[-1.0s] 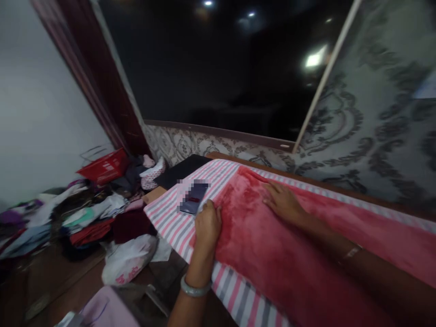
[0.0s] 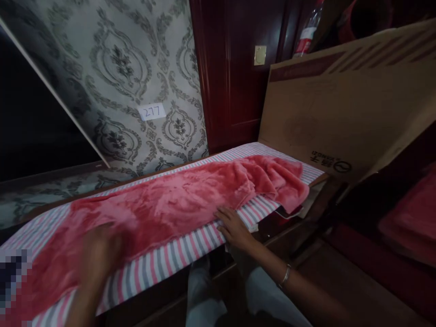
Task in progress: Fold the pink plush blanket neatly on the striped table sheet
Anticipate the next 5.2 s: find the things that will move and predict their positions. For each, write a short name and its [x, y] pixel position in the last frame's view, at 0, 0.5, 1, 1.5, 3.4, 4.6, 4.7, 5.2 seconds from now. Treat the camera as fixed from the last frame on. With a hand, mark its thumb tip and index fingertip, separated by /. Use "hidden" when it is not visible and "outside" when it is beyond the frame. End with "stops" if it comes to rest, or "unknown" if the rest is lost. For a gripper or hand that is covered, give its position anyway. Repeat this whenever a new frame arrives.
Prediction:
pink plush blanket: [181, 202] [179, 201] [185, 202] [166, 198] [159, 204] [160, 205] [161, 206] [166, 203]
right hand: [218, 226]/[212, 214] [254, 231]/[246, 220] [251, 222]/[245, 212] [260, 213]/[253, 210] [253, 177]/[255, 159] [274, 206]/[271, 202] [274, 206]/[270, 200] [280, 207]/[272, 198]

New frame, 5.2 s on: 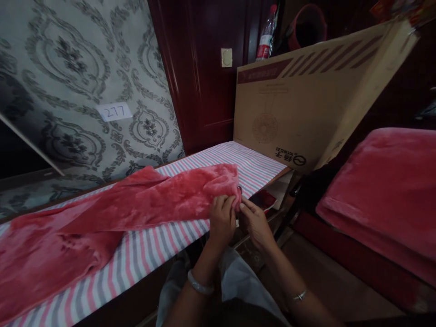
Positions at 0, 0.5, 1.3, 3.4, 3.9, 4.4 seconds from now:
pink plush blanket: [119, 211] [120, 210] [118, 208] [152, 201] stops
left hand: [231, 208]/[236, 198] [214, 193]/[218, 186] [188, 194]/[193, 188] [172, 222]/[173, 215] [157, 204]/[161, 205] [173, 218]/[179, 214]
right hand: [238, 204]/[233, 195] [242, 188]/[240, 185] [240, 156]/[240, 157] unknown

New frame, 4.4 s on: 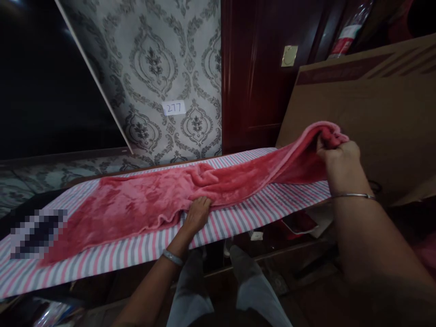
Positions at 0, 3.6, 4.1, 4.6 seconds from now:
pink plush blanket: [194, 186] [196, 187] [172, 185] [148, 150]

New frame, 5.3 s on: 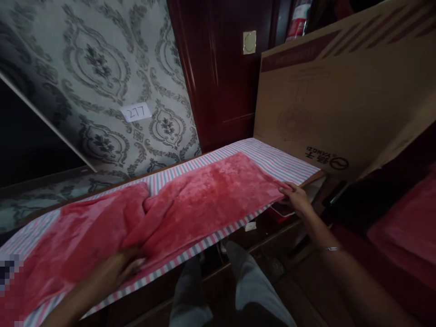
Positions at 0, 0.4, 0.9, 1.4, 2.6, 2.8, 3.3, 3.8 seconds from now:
pink plush blanket: [153, 218] [156, 224] [162, 221] [174, 207] [180, 204] [179, 205] [183, 199] [195, 197]
left hand: [140, 254]/[145, 250] [177, 186]/[173, 179] [173, 181]/[169, 182] [212, 164]/[209, 167] [200, 168]/[195, 169] [194, 170]/[189, 171] [219, 160]/[214, 165] [229, 154]/[225, 159]
right hand: [275, 187]/[281, 183] [276, 189]/[280, 189] [278, 187]/[278, 191] [279, 183]/[281, 190] [280, 182]/[284, 192] [280, 182]/[284, 191] [279, 180]/[282, 191] [279, 179]/[280, 188]

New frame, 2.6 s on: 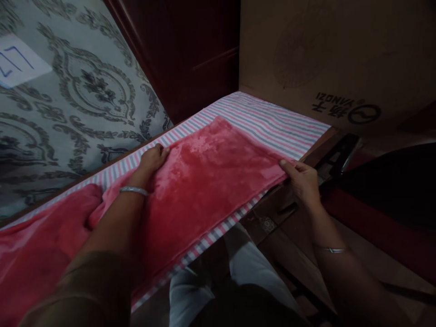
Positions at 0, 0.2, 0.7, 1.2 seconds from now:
pink plush blanket: [143, 213] [141, 216] [146, 205] [163, 199]
left hand: [168, 150]/[163, 152] [161, 154]/[157, 157] [193, 135]/[189, 142] [206, 124]/[203, 131]

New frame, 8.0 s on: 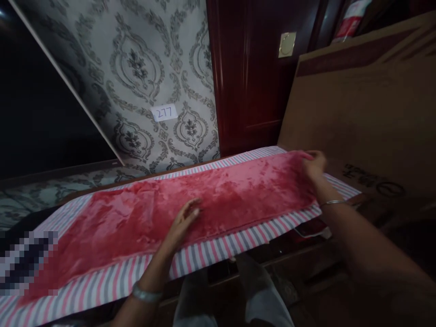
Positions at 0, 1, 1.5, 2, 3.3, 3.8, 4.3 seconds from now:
pink plush blanket: [187, 204] [161, 212] stops
left hand: [198, 209]/[198, 201] [207, 181]/[204, 168] [206, 185]/[199, 170] [208, 197]/[199, 183] [208, 208]/[202, 190] [212, 209]/[204, 191] [210, 217]/[201, 198]
right hand: [293, 155]/[292, 150] [220, 218]/[210, 208] [210, 224]/[204, 216] [264, 230]/[257, 225] [275, 211]/[277, 210] [277, 213]/[279, 214] [270, 214]/[261, 205]

